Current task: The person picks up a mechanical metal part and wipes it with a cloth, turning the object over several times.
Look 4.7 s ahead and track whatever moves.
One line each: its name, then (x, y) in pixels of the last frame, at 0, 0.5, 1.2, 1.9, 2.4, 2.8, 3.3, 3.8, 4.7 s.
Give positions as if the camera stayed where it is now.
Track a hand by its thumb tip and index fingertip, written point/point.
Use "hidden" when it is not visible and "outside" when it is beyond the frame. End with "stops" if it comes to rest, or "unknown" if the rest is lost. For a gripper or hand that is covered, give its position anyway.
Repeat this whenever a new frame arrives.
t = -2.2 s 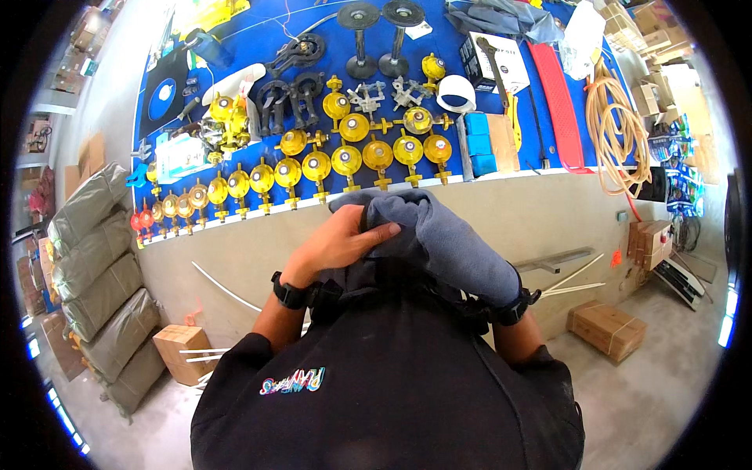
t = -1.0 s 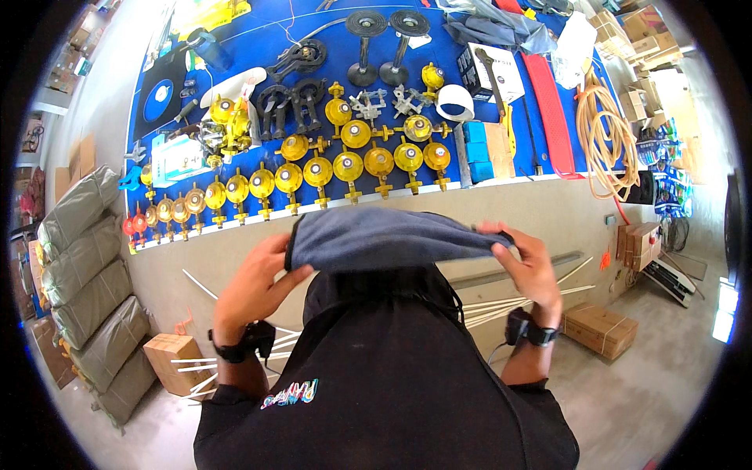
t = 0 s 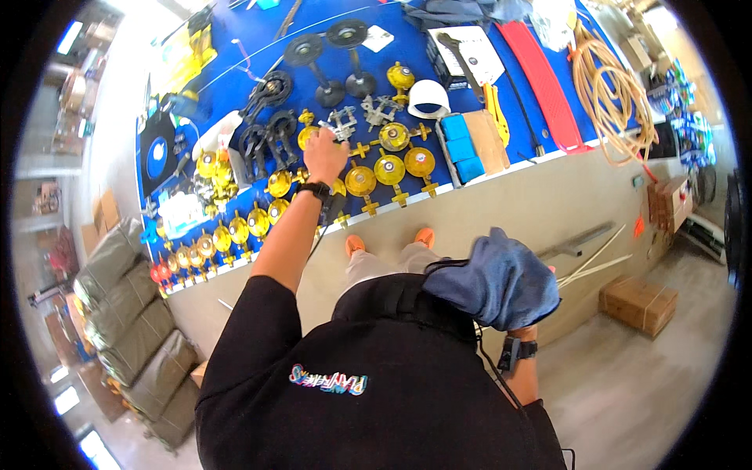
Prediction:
blue-grey cloth: (499, 282) (513, 292) (520, 276) (419, 233) (385, 253) (405, 290) (384, 290) (368, 319) (353, 315)
silver geared valve with brass tube: (341, 122) (341, 122) (334, 119) (333, 214) (294, 222) (249, 269) (216, 286) (219, 319) (234, 327)
left hand: (344, 144)/(330, 138) (350, 137)/(333, 128) (343, 134)/(326, 126) (346, 243)/(342, 216) (275, 254)/(299, 214) (219, 282)/(260, 231) (227, 324)/(204, 271) (229, 350)/(191, 290) (222, 352)/(221, 293)
right hand: (544, 268)/(517, 252) (559, 290)/(536, 272) (561, 270)/(536, 252) (395, 236)/(382, 209) (363, 256)/(368, 215) (468, 277)/(419, 225) (435, 290)/(394, 231) (408, 328)/(381, 266) (383, 389)/(399, 370)

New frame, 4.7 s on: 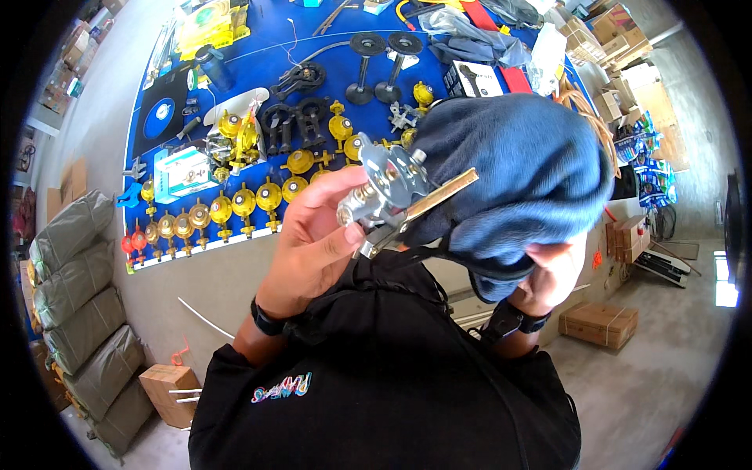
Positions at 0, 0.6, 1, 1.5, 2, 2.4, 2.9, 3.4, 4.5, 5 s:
blue-grey cloth: (515, 179) (478, 195) (525, 209) (493, 178) (487, 190) (525, 196) (492, 207) (486, 176) (417, 225) (420, 229)
silver geared valve with brass tube: (394, 194) (407, 204) (447, 169) (416, 150) (416, 150) (454, 159) (456, 104) (457, 120) (437, 147) (445, 149)
left hand: (358, 232)/(368, 166) (372, 225)/(395, 177) (390, 239)/(418, 152) (404, 198)/(391, 129) (398, 200)/(383, 128) (413, 199)/(413, 155) (415, 154)/(441, 138) (415, 158)/(458, 149) (385, 190)/(379, 124) (399, 204)/(397, 138)
right hand: (534, 244)/(545, 220) (476, 233)/(493, 212) (498, 220)/(541, 179) (466, 200)/(499, 157) (461, 208)/(472, 175) (524, 192)/(533, 166) (486, 221)/(490, 175) (478, 179)/(473, 160) (455, 207)/(462, 185) (467, 197)/(473, 173)

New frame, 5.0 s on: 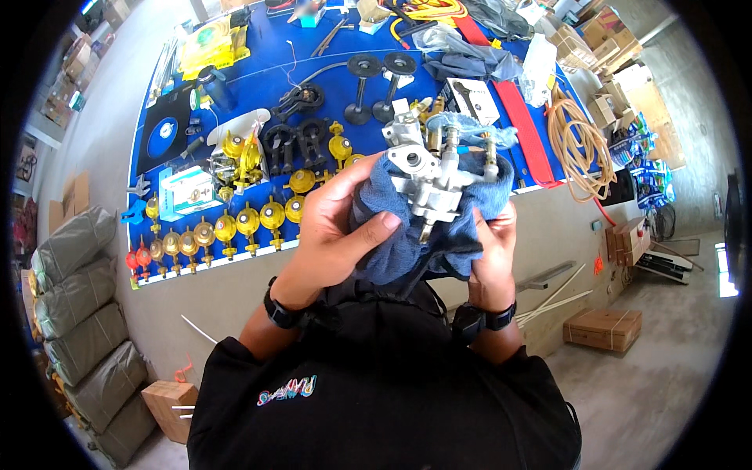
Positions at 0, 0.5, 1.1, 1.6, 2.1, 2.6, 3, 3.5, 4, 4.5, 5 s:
blue-grey cloth: (417, 241) (420, 234) (407, 220) (457, 203) (454, 201) (475, 194) (441, 202) (440, 200) (448, 196) (475, 151) (447, 156)
silver geared valve with brass tube: (437, 167) (425, 166) (439, 161) (418, 160) (390, 149) (392, 153) (390, 163) (387, 163) (392, 142) (396, 130) (395, 137)
left hand: (398, 218)/(394, 159) (383, 179)/(377, 182) (369, 193)/(383, 164) (386, 182)/(398, 178) (400, 209)/(393, 158) (397, 205)/(379, 145) (403, 236)/(387, 166) (404, 239)/(377, 174) (380, 210)/(369, 157) (380, 224)/(361, 168) (381, 222)/(371, 170)
right hand: (460, 210)/(464, 188) (443, 216)/(446, 202) (467, 198)/(468, 179) (449, 209)/(452, 194) (442, 205)/(442, 186) (423, 219)/(469, 153) (432, 195)/(430, 166) (433, 190)/(426, 168) (455, 198)/(428, 185) (431, 184)/(495, 124) (434, 170)/(432, 135)

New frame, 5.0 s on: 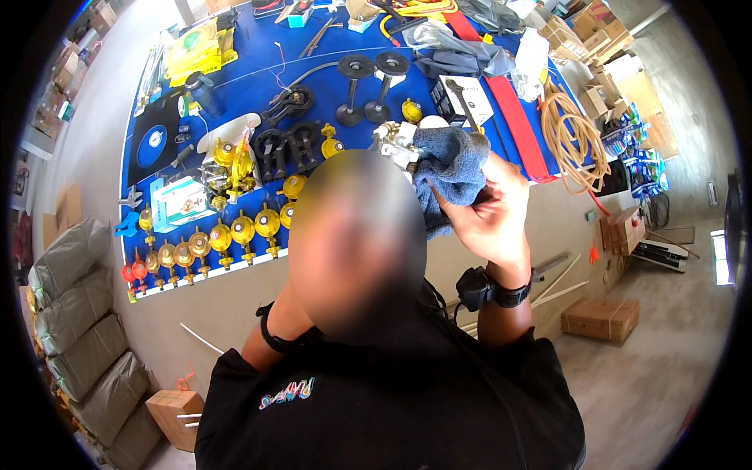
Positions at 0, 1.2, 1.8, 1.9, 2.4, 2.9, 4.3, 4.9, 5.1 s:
blue-grey cloth: (449, 170) (453, 175) (494, 185) (503, 187) (553, 196) (583, 202) (548, 243) (493, 243) (481, 240)
silver geared valve with brass tube: (394, 150) (395, 161) (500, 151) (522, 155) (604, 170) (635, 186) (601, 222) (514, 203) (448, 160)
left hand: (382, 239)/(370, 186) (391, 217)/(382, 184) (414, 182)/(424, 170) (429, 179)/(439, 172) (508, 175)/(519, 175) (558, 203)/(547, 190) (537, 244)/(534, 212) (470, 223)/(477, 223) (420, 189)/(429, 189)
right hand: (435, 185)/(433, 149) (438, 182)/(443, 164) (486, 196)/(492, 178) (500, 194)/(503, 179) (540, 203)/(549, 192) (574, 203)/(584, 194) (545, 235)/(548, 218) (495, 242)/(491, 233) (497, 241)/(492, 233)

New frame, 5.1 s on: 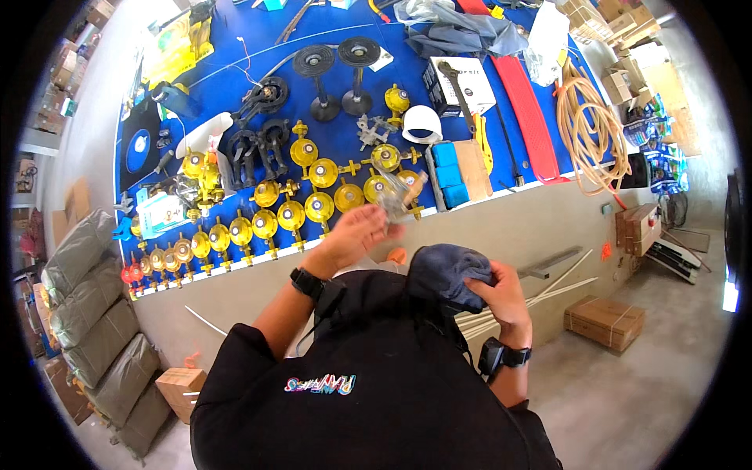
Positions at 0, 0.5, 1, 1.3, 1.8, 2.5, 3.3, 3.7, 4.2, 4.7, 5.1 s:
blue-grey cloth: (449, 277) (467, 270) (528, 224) (541, 216) (541, 224) (535, 209) (601, 233) (379, 325) (358, 382) (400, 313) (360, 370)
silver geared valve with brass tube: (397, 196) (322, 126) (345, 126) (350, 119) (356, 120) (356, 120) hidden hidden hidden hidden hidden
silver geared valve with grey tube: (375, 130) (375, 130) (375, 130) (375, 130) (370, 131) (388, 120) (352, 174) (286, 268) (276, 345) (295, 313) (289, 319)
left hand: (380, 213)/(394, 211) (329, 147)/(313, 145) (335, 149)/(320, 147) (343, 146)/(335, 143) (366, 147)/(350, 133) (384, 141)/(375, 138) (355, 250)/(381, 170) (336, 328)/(302, 249) (288, 388)/(248, 325) (328, 357)/(263, 313) (323, 359)/(276, 306)
right hand: (467, 281)/(464, 268) (488, 271)/(485, 261) (540, 227)/(536, 221) (551, 218)/(547, 212) (553, 228)/(549, 222) (548, 212)/(545, 206) (596, 242)/(604, 180) (375, 360)/(368, 240) (343, 385)/(306, 306) (400, 262)/(341, 229) (350, 361)/(308, 294)

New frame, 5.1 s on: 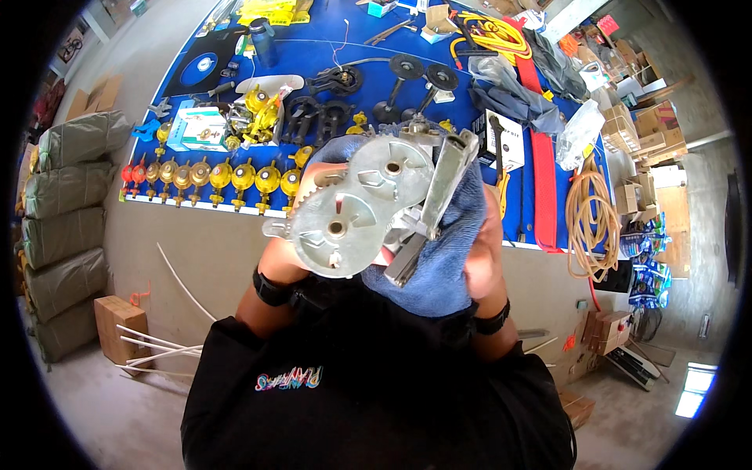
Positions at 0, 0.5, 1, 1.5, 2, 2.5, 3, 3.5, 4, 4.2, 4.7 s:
blue-grey cloth: (441, 253) (439, 229) (423, 230) (402, 206) (429, 195) (445, 184) (447, 184) (445, 166) (472, 192) (464, 188) (435, 204)
silver geared valve with grey tube: (376, 202) (352, 181) (373, 163) (440, 189) (383, 144) (365, 161) (361, 111) (383, 104) (438, 110) (438, 115) (370, 136)
left hand: (378, 261)/(373, 184) (348, 243)/(353, 169) (388, 232)/(374, 162) (406, 207)/(395, 149) (381, 193)/(376, 147) (384, 211)/(368, 154) (354, 135)/(397, 128) (395, 155)/(406, 148) (432, 201)/(434, 153) (407, 203)/(409, 171) (417, 218)/(413, 100)
right hand: (433, 243)/(432, 166) (452, 219)/(428, 186) (406, 255)/(419, 144) (436, 201)/(433, 169) (405, 228)/(417, 166) (431, 182)/(434, 158) (471, 162)/(456, 148) (415, 179)/(436, 153) (477, 156)/(471, 145) (495, 150)/(478, 129) (440, 167)/(422, 136)

